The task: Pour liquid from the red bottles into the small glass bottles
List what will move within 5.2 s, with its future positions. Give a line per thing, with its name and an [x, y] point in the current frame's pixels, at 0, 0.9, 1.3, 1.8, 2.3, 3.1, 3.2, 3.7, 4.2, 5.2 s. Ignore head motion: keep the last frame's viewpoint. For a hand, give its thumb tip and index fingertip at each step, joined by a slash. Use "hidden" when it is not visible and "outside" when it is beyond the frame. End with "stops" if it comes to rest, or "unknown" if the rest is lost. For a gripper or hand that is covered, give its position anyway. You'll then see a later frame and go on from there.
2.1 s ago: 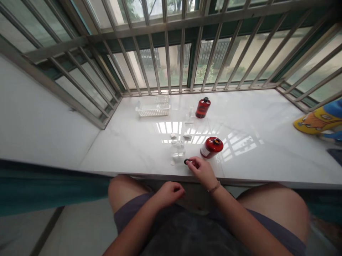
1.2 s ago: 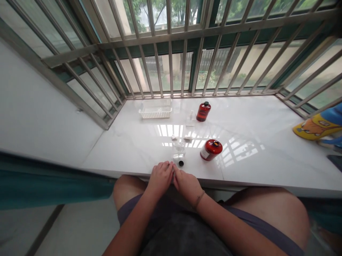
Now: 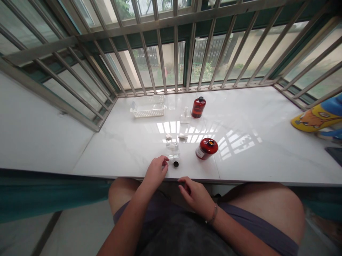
black screw cap: [176, 164] [176, 164] [176, 164] [176, 164] [176, 164] [178, 165] [180, 168] [182, 172] [182, 172] [187, 175]
small white cap liner: [166, 163] [166, 164] [169, 168] [172, 174] [177, 182] [184, 175] [184, 172] [182, 171] [182, 172] [187, 175]
left hand: [165, 165]/[169, 162] [157, 178]/[154, 176] [161, 178]/[160, 179] [175, 185]/[175, 181] [177, 182]/[176, 187] [177, 169]/[177, 165] [178, 171]/[178, 167] [181, 175]/[181, 172] [182, 175]/[181, 172] [185, 179]/[184, 174]
right hand: [181, 187]/[178, 184] [169, 172]/[165, 165] [170, 170]/[167, 170] [172, 183]/[176, 184] [178, 179]/[179, 184] [186, 174]/[186, 177] [186, 171]/[186, 175] [184, 172]/[186, 175] [186, 174]/[185, 173] [192, 176]/[189, 174]

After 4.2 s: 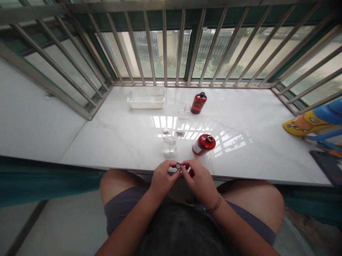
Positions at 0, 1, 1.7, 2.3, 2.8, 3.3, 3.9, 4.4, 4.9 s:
red bottle with white label: [204, 144] [204, 144] [204, 144] [203, 143] [202, 143] [202, 148] [200, 157] stops
black screw cap: [178, 166] [184, 169] [203, 166] [224, 145] [222, 138] [221, 145] [217, 156] [219, 160] [216, 159]
small white cap liner: [178, 166] [183, 168] [201, 166] hidden hidden hidden hidden hidden hidden
left hand: [177, 169]/[177, 166] [181, 173]/[181, 168] [199, 169]/[200, 165] [210, 155]/[206, 139] [210, 152]/[207, 136] [208, 157]/[210, 139] [204, 167]/[210, 149] stops
right hand: [182, 168]/[181, 167] [188, 170]/[185, 168] [207, 164]/[198, 168] [228, 146]/[224, 146] [225, 141]/[222, 140] [221, 149]/[221, 144] [217, 159]/[216, 156] [216, 162]/[218, 163] [212, 165]/[217, 165]

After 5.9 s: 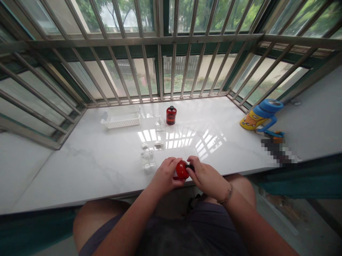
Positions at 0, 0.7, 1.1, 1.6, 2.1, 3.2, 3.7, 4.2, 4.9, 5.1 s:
red bottle with white label: [181, 170] [181, 170] [178, 167] [179, 171] [199, 129] [198, 125] stops
black screw cap: [191, 169] [191, 167] [183, 160] [178, 155] [202, 121] [202, 118] stops
small clear glass bottle: [148, 162] [148, 162] [148, 162] [148, 162] [148, 162] [155, 159] [201, 142] [203, 140] stops
folded white tissue: [158, 145] [158, 145] [158, 145] [158, 145] [158, 145] [158, 145] [158, 145] [158, 145] [169, 145] [181, 154]
left hand: [181, 180]/[184, 160] [182, 179]/[182, 159] [183, 175]/[177, 156] [181, 165]/[178, 155] [146, 197]/[148, 199] [128, 219]/[130, 219] [138, 218]/[140, 218] [138, 224]/[140, 222] [126, 206]/[130, 201] [117, 192]/[119, 188]
right hand: [190, 169]/[187, 162] [187, 166]/[188, 161] [185, 168]/[191, 155] [179, 177]/[187, 154] [194, 133]/[210, 120] [156, 165]/[159, 142] [200, 146]/[208, 130] [212, 141]/[223, 132] [169, 144]/[170, 147] [182, 150]/[185, 152]

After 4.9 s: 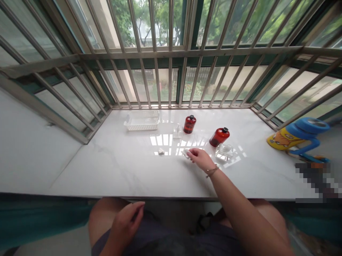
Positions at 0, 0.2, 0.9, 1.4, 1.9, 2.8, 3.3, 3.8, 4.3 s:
folded white tissue: [186, 154] [197, 165] [198, 157] [176, 175] [199, 157] [180, 159] [148, 177] [174, 160] [149, 152]
crumpled white tissue wad: [161, 152] [161, 152] [161, 152] [161, 152] [161, 152] [161, 152] [161, 152] [161, 152] [144, 151]
left hand: [142, 210]/[145, 205] [135, 193]/[137, 190] [140, 179]/[141, 178] stops
right hand: [187, 153]/[187, 156] [199, 161]/[203, 164] [200, 158]/[199, 157] [180, 177]/[176, 178] [201, 155]/[201, 157] [182, 157]/[181, 159] [150, 176]/[150, 178] [175, 156]/[176, 158] [151, 149]/[152, 148]

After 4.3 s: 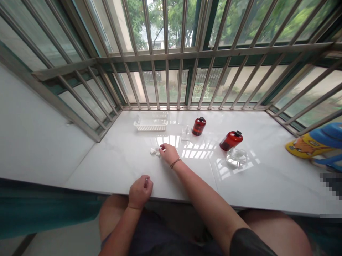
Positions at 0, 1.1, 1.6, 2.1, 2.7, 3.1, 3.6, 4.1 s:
dark red bottle: [199, 127] [192, 132] [200, 160] [223, 177] [221, 176] [221, 176] [210, 173] [209, 174]
black screw cap: [201, 119] [193, 125] [203, 154] [227, 172] [232, 173] [228, 173] [214, 167] hidden
small clear glass bottle: [186, 134] [186, 134] [186, 134] [182, 135] [179, 156] [176, 166] stops
left hand: [148, 180]/[149, 180] [148, 179]/[149, 180] [149, 178]/[151, 177] [183, 138]/[174, 129] [180, 161]/[177, 146] [184, 186]/[175, 166] [215, 179]/[213, 162] [216, 182]/[213, 165]
right hand: [160, 149]/[160, 148] [188, 134]/[193, 125] [197, 164]/[201, 152] [219, 185]/[232, 165] [243, 187]/[236, 177] [223, 172]/[222, 168] [208, 167]/[214, 170] [215, 174]/[210, 170]

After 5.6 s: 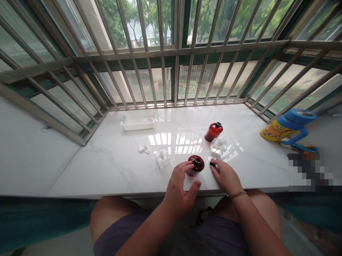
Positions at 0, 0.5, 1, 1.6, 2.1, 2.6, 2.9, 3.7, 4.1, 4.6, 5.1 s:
small clear glass bottle: [163, 159] [163, 159] [163, 160] [159, 173] [160, 175] [160, 175] [161, 174] stops
right hand: [213, 167]/[212, 163] [209, 174]/[207, 169] [164, 164]/[166, 153] [159, 173]/[164, 171] [160, 174]/[164, 172] [158, 176]/[165, 174] [158, 177]/[166, 170] [163, 180]/[165, 166] [159, 185]/[167, 162] [158, 190]/[166, 165] [159, 186]/[168, 162]

